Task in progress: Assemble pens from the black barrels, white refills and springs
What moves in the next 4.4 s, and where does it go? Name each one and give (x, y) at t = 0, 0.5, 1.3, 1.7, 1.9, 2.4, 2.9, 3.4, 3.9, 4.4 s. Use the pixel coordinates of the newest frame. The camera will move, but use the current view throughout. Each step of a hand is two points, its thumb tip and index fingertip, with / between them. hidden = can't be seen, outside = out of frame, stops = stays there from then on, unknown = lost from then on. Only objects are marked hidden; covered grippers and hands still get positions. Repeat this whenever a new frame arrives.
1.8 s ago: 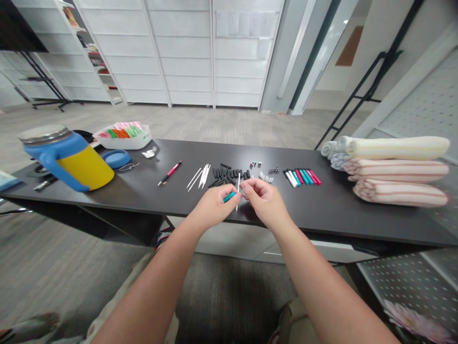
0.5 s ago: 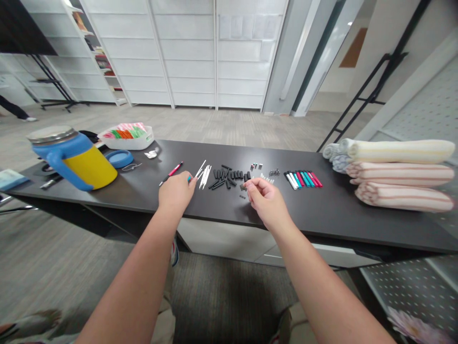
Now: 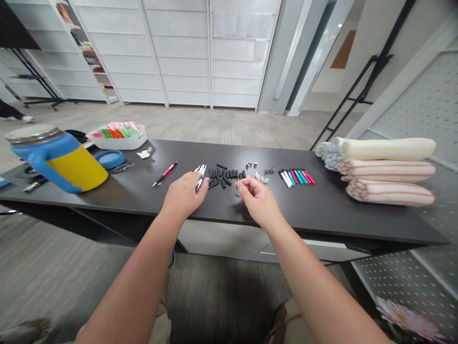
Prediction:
teal pen barrel: (200, 183) (227, 190) (219, 193) (223, 189) (225, 188) (213, 180) (219, 182) (225, 187) (221, 189) (196, 172)
left hand: (205, 181)/(203, 180) (224, 193)/(234, 187) (227, 195)/(221, 195) (227, 192)/(223, 183) (227, 189)/(223, 181) (213, 175)/(208, 172) (219, 178)/(217, 173) (226, 185)/(228, 179) (224, 184)/(221, 167) (198, 168)/(195, 164)
right hand: (238, 185)/(236, 189) (229, 195)/(228, 190) (228, 198)/(228, 198) (224, 199)/(228, 203) (225, 199)/(229, 203) (226, 197)/(228, 202) (226, 194)/(229, 202) (226, 196)/(228, 200) (226, 194)/(229, 201) (235, 189)/(228, 190)

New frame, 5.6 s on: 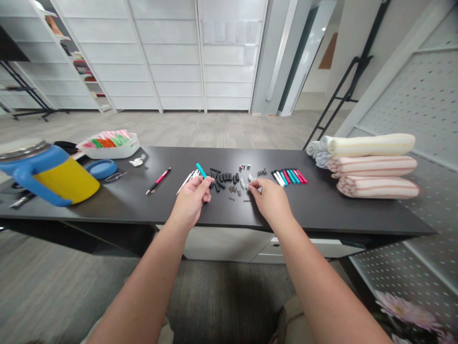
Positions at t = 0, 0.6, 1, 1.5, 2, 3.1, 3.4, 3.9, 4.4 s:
teal pen barrel: (202, 172) (205, 173) (205, 173) (205, 175) (208, 176) (218, 181) (217, 182) (214, 183) (213, 183)
left hand: (212, 178)/(213, 182) (216, 180)/(216, 184) (215, 181)/(215, 184) (216, 182)/(216, 186) (219, 184)/(219, 187) (228, 191)/(229, 192) (229, 191)/(230, 189) (228, 190)/(226, 187) (227, 189)/(226, 188)
right hand: (252, 187)/(250, 189) (253, 188)/(251, 184) (243, 187)/(245, 191) (222, 202)/(226, 209) (221, 203)/(226, 210) (222, 202)/(223, 201) (223, 200)/(222, 197) (223, 200)/(227, 203) (223, 201)/(225, 201)

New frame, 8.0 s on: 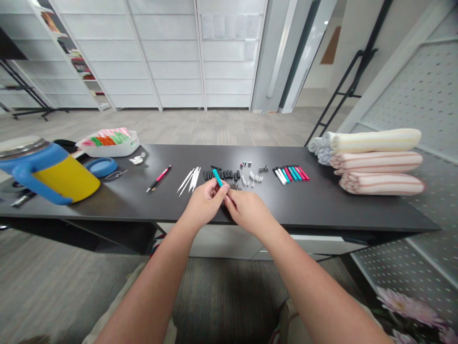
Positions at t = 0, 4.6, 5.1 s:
teal pen barrel: (218, 179) (224, 185) (223, 187)
right hand: (225, 198)/(227, 203) (224, 203)/(237, 212) (225, 202)/(236, 211)

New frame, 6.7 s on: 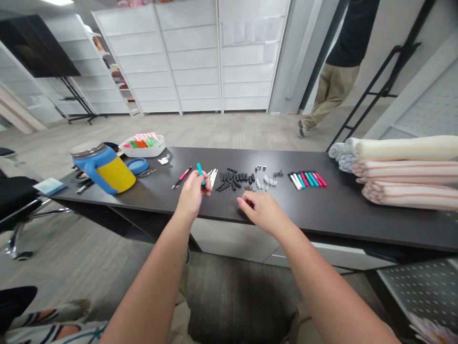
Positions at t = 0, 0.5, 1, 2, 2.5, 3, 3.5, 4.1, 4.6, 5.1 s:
teal pen barrel: (201, 175) (191, 176) (183, 169) (254, 175) (291, 180) (310, 157) (305, 162) (246, 192) (232, 182) (226, 182)
left hand: (205, 177)/(206, 179) (197, 186)/(194, 185) (187, 174)/(191, 182) (225, 194)/(223, 185) (226, 196)/(226, 199) (227, 197)/(227, 200) (228, 197)/(228, 200) (233, 202)/(231, 190) (234, 192)/(238, 191) (230, 183)/(232, 185)
right hand: (240, 201)/(247, 210) (239, 201)/(247, 210) (238, 201)/(246, 211) (264, 184)/(267, 185) (294, 186)/(297, 190) (311, 166)/(306, 173) (306, 171)/(303, 172) (259, 196)/(261, 198) (247, 196)/(245, 190) (236, 204)/(236, 203)

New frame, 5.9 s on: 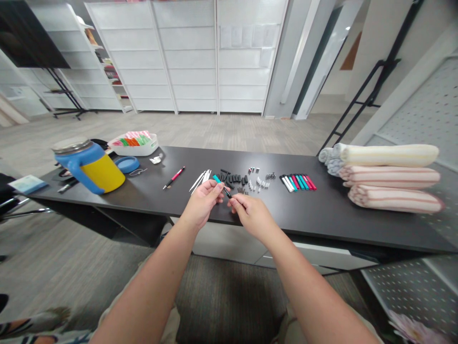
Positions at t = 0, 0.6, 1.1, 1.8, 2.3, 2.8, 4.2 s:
right hand: (232, 201)/(232, 211) (233, 201)/(231, 208) (234, 200)/(231, 205) (231, 201)/(232, 205) (232, 200)/(233, 201) stops

